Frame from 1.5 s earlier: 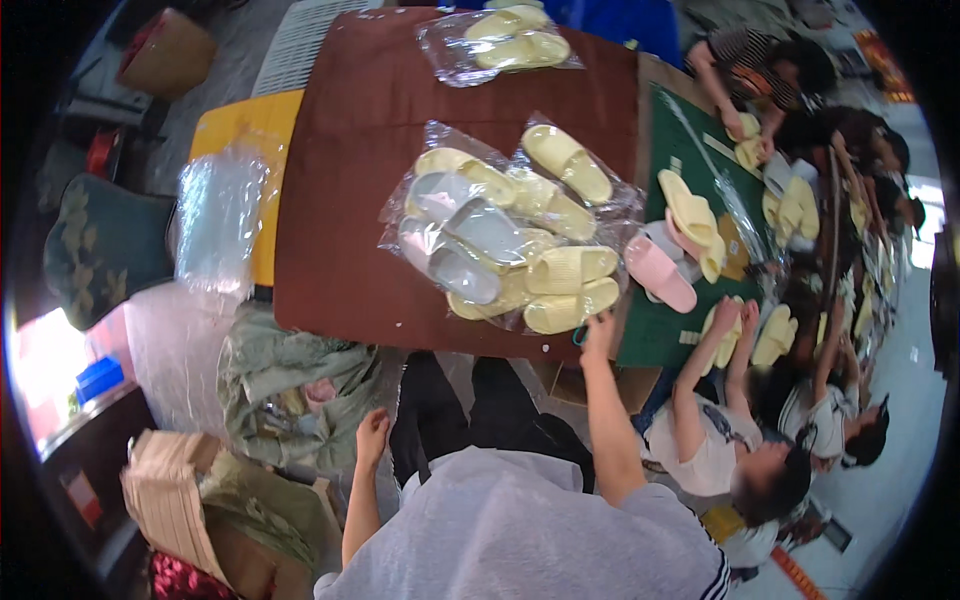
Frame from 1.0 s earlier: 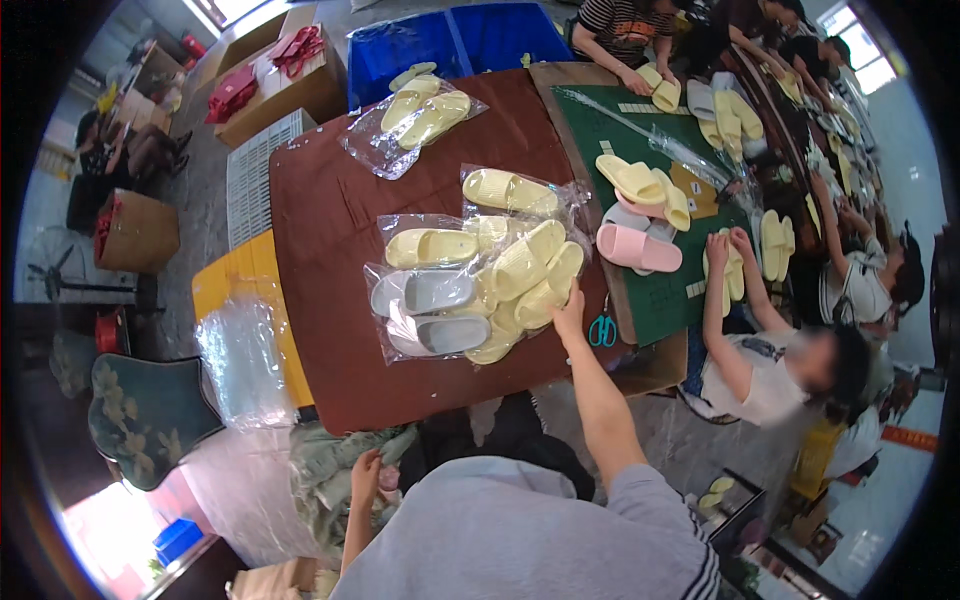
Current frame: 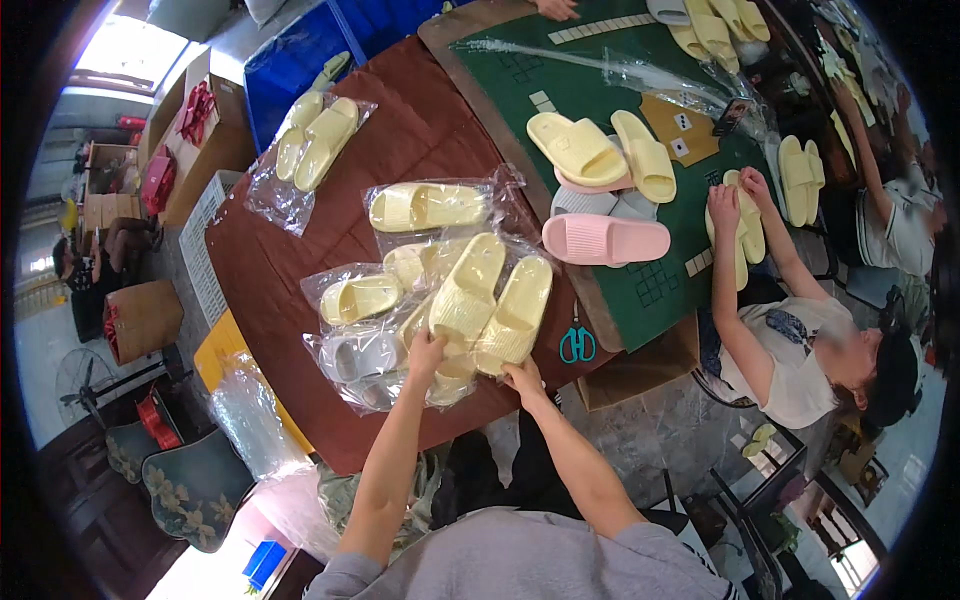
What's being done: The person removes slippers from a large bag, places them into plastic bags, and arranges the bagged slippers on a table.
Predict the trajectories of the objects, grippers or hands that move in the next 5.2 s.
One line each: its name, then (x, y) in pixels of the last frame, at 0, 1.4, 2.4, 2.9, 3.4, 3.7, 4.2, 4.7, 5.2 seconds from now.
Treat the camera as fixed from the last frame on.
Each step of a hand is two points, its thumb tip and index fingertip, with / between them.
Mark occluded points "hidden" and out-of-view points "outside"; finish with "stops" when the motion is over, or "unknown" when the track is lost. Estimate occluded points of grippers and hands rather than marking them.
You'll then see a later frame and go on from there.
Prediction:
pair of yellow slippers: (490, 304) (570, 109) hidden hidden hidden hidden hidden hidden hidden
clear plastic bag: (494, 300) (571, 179) (373, 398) (392, 388) (410, 392) (414, 391) (545, 232) (678, 79) (521, 155)
pair of grey slippers: (365, 367) (365, 367) (376, 363) (416, 340) (469, 338) (468, 333) (564, 213) (611, 196) (611, 196)
clear plastic bag: (357, 371) (357, 371) (353, 390) (389, 358) (421, 373) (424, 375) (544, 234) (672, 77) (509, 157)
left hand: (441, 341)/(435, 330) (427, 183)/(437, 129) (338, 409)/(351, 394) (356, 375)/(356, 372) (422, 411)/(441, 405) (403, 401)/(405, 388) (424, 256)/(427, 215) (521, 19)/(527, 35) (360, 225)/(371, 206)
right hand: (500, 368)/(505, 352) (709, 268)/(709, 221) (428, 441)/(425, 415) (461, 440)/(457, 425) (459, 433)/(453, 431) (479, 433)/(471, 428) (633, 351)/(625, 316) (737, 158)/(724, 146) (575, 327)/(570, 299)

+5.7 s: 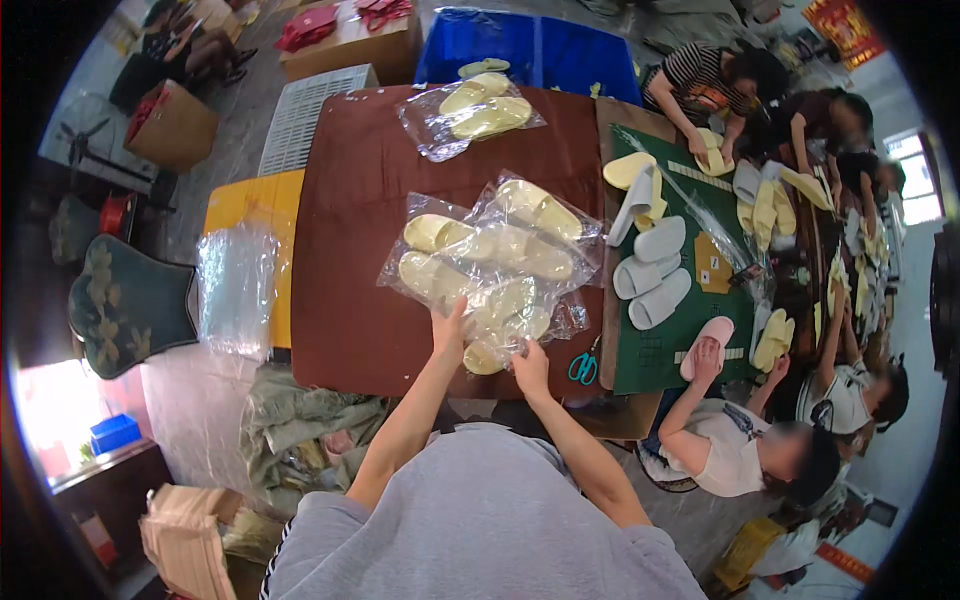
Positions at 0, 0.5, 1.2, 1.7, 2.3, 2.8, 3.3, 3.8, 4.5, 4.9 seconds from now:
clear plastic bag: (499, 285) (449, 320) (336, 322) (330, 316) (341, 305) (341, 305) (341, 305) (341, 305) hidden hidden
clear plastic bag: (495, 285) (448, 319) (342, 320) (333, 316) stops
pair of yellow slippers: (506, 322) (506, 322) (506, 322) (506, 322) (498, 324) (540, 329) (660, 242) stops
clear plastic bag: (525, 318) (525, 318) (525, 318) (525, 318) (507, 321) (559, 307) (628, 259) (551, 267) (351, 308) (359, 322)
pair of yellow slippers: (437, 256) (437, 256) (437, 256) (437, 256) (437, 256) (437, 256) (437, 256) (437, 256) (451, 259) (471, 293)
clear plastic bag: (437, 252) (437, 252) (437, 252) (437, 252) (437, 252) (437, 252) (437, 252) (437, 252) (457, 257) (476, 291)
left hand: (463, 299)/(444, 295) (387, 316)/(398, 309) (275, 356)/(282, 337) (302, 369)/(301, 359) (448, 323)/(436, 311) (503, 360)/(487, 326) (581, 236)/(578, 236) (470, 231)/(476, 223) (303, 359)/(301, 349) (297, 371)/(274, 379)
right hand: (515, 353)/(515, 338) (515, 318)/(514, 321) (425, 290)/(422, 299) (491, 358)/(491, 356) (482, 374)/(484, 374) (555, 396)/(565, 383) (612, 317)/(615, 311) (519, 343)/(509, 338) (435, 275)/(435, 272) (486, 305)/(482, 308)

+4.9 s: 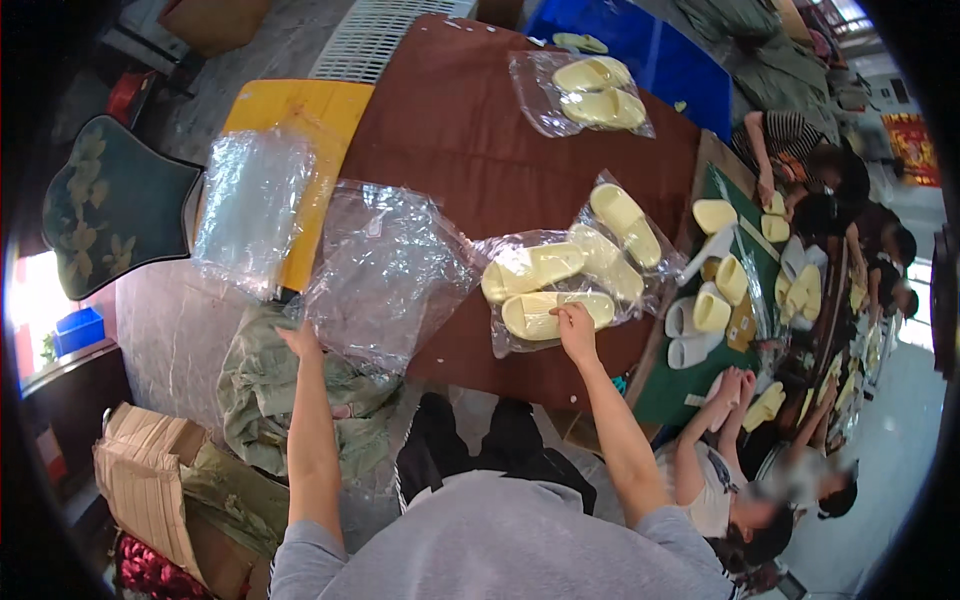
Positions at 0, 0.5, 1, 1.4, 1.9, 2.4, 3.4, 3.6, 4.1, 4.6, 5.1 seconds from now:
clear plastic bag: (393, 277) (413, 282) (387, 269) stops
pair of yellow slippers: (545, 291) (558, 312) (540, 309) (612, 342) (727, 313) (676, 304) stops
clear plastic bag: (550, 291) (556, 310) (551, 302) (637, 336) (716, 318) (677, 301) (423, 279) (389, 296) (386, 284) (383, 281) (381, 275)
left hand: (307, 319)/(275, 322) (440, 335)/(450, 304) (506, 332)/(491, 305) (587, 367)/(593, 339) (727, 285)/(718, 279) (695, 266)/(669, 234) (348, 333)/(352, 326) (339, 338)/(342, 334) (343, 324)/(338, 326) (349, 333)/(345, 332) (353, 341)/(352, 342)
right hand: (562, 313)/(555, 313) (567, 383)/(582, 369) (552, 371)/(555, 358) (611, 414)/(621, 399) (704, 381)/(705, 376) (659, 377)/(658, 369) (490, 319)/(491, 310) (491, 280)/(506, 263) (415, 216)/(410, 205) (404, 211)/(409, 192) (348, 203)/(334, 192)

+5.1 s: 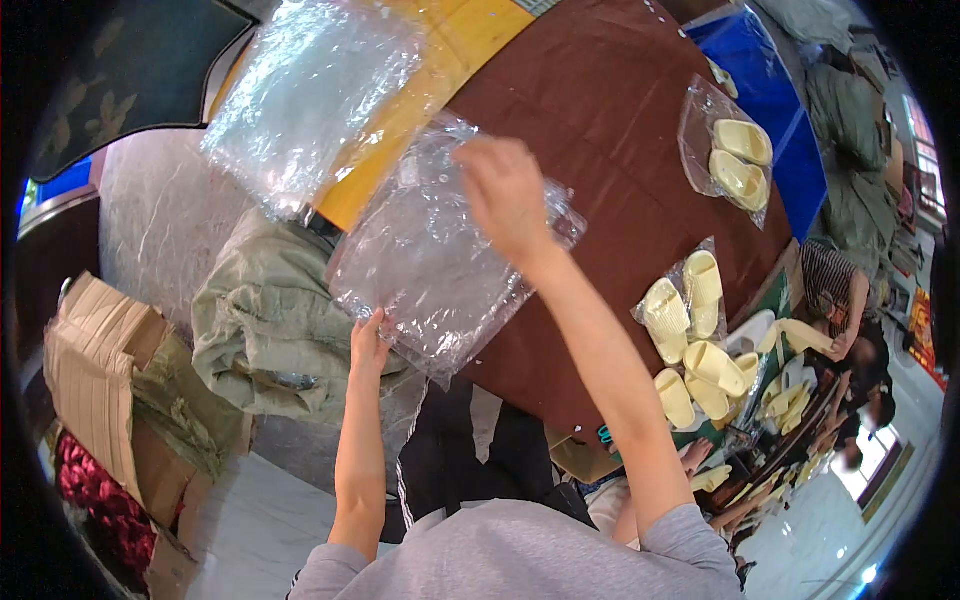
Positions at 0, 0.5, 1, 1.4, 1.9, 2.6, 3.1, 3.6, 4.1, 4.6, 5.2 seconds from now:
clear plastic bag: (447, 252) (444, 239) (432, 230) (432, 230) (432, 230) (432, 230) (432, 230) (432, 230) hidden hidden hidden
clear plastic bag: (447, 255) (447, 240) (432, 230) (432, 230) (432, 230) (432, 230) (432, 230) (432, 230) hidden hidden hidden
pair of yellow slippers: (684, 306) (684, 306) (657, 307) (603, 364) (639, 404) (714, 390) stops
clear plastic bag: (684, 303) (684, 303) (663, 316) (632, 368) (684, 430) (719, 437) (712, 443) (602, 405) (437, 262) (448, 243) (447, 239)
left hand: (380, 311)/(378, 310) (370, 297)/(378, 297) (464, 373)/(463, 363) (573, 370)/(569, 352) (609, 456)/(610, 428) (738, 404)/(735, 398) (679, 444)/(672, 423) (503, 455)/(510, 423) (356, 373)/(323, 353) (345, 237)/(318, 184) (410, 238)/(429, 201)
right hand: (470, 179)/(459, 156) (633, 283)/(645, 272) (609, 343)/(613, 341) (595, 427)/(593, 416) (637, 475)/(643, 465) (699, 454)/(699, 449) (651, 480)/(651, 469) (656, 383)/(656, 371) (533, 252)/(532, 240) (531, 233)/(527, 226) (525, 248)/(547, 240)

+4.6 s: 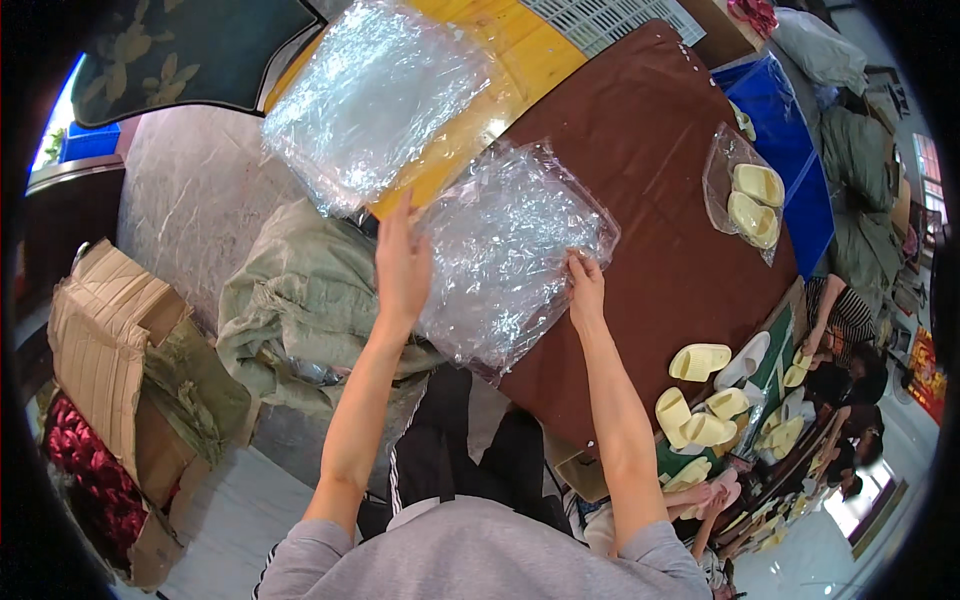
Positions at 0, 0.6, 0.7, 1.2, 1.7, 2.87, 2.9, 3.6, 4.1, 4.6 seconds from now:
clear plastic bag: hidden hidden hidden (509, 248) (523, 212) (346, 117) (346, 117) hidden hidden hidden
clear plastic bag: hidden hidden hidden (509, 248) (523, 212) (346, 117) (346, 117) hidden hidden hidden
clear plastic bag: hidden hidden hidden (509, 248) (523, 212) (346, 117) (346, 117) hidden hidden hidden
clear plastic bag: (510, 258) (499, 256) (502, 256) (509, 245) (516, 206) (374, 106) stops
large green woven sack: (307, 307) (307, 307) (307, 307) (307, 307) (307, 307) (307, 307) (307, 307) (307, 307) (307, 307) (322, 324)
left hand: (422, 240)/(407, 189) (465, 251)/(488, 219) (468, 247)/(481, 202) (458, 225)/(431, 183) (414, 227)/(402, 165) (353, 307)/(327, 284) (357, 337)/(330, 315) (416, 477)/(412, 464) (355, 437)/(353, 423) (307, 384)/(303, 375)
right hand: (572, 258)/(569, 251) (564, 271)/(582, 266) (562, 277)/(602, 275) (546, 266)/(579, 267) (552, 264)/(556, 254) (471, 263)/(471, 254) (475, 296)/(473, 289) (568, 452)/(563, 439) (515, 467)/(511, 456) (314, 333)/(326, 328)

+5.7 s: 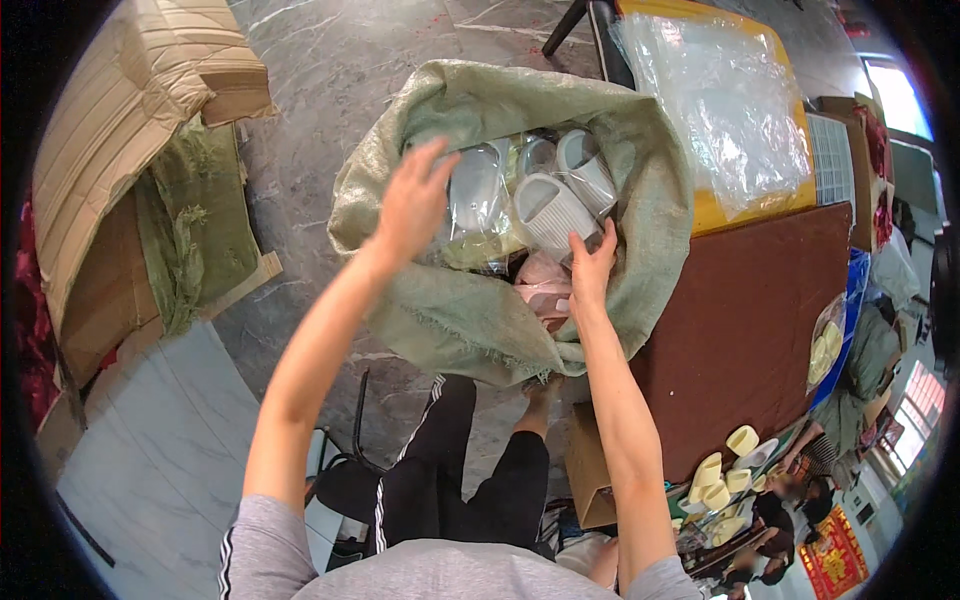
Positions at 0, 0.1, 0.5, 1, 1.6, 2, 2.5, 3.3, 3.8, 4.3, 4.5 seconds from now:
bagged grey slippers: (567, 195) (579, 195) (552, 193) (493, 354) (745, 419) (731, 437) stops
bagged grey slippers: (473, 187) (473, 187) (471, 171) (522, 247) (770, 352) (773, 334) stops
bagged yellow slippers: (483, 240) (483, 240) (483, 238) (514, 327) (716, 403) (665, 350) (649, 348) (748, 377) (739, 380) stops
bagged pink slippers: (545, 288) (545, 288) (545, 288) (545, 288) (545, 288) (545, 288) (542, 288) (544, 290) (539, 303) (584, 367) (726, 435)
left hand: (438, 191)/(461, 154) (476, 243)/(488, 187) (472, 215)/(495, 181) (463, 415)/(457, 369) (758, 462)/(785, 438) (585, 385)/(592, 365) (507, 333)/(521, 311) (524, 304)/(505, 260) (542, 309)/(533, 284) (550, 429)/(539, 395) (680, 514)/(688, 481)
right hand: (572, 234)/(608, 223) (587, 228)/(623, 223) (568, 220)/(590, 201) (526, 420)/(525, 376) (748, 459)/(755, 450) (708, 451)/(716, 437) (657, 364)/(667, 315) (753, 425)/(778, 417) (652, 439)/(658, 423) (687, 457)/(691, 447) (700, 470)/(705, 461)

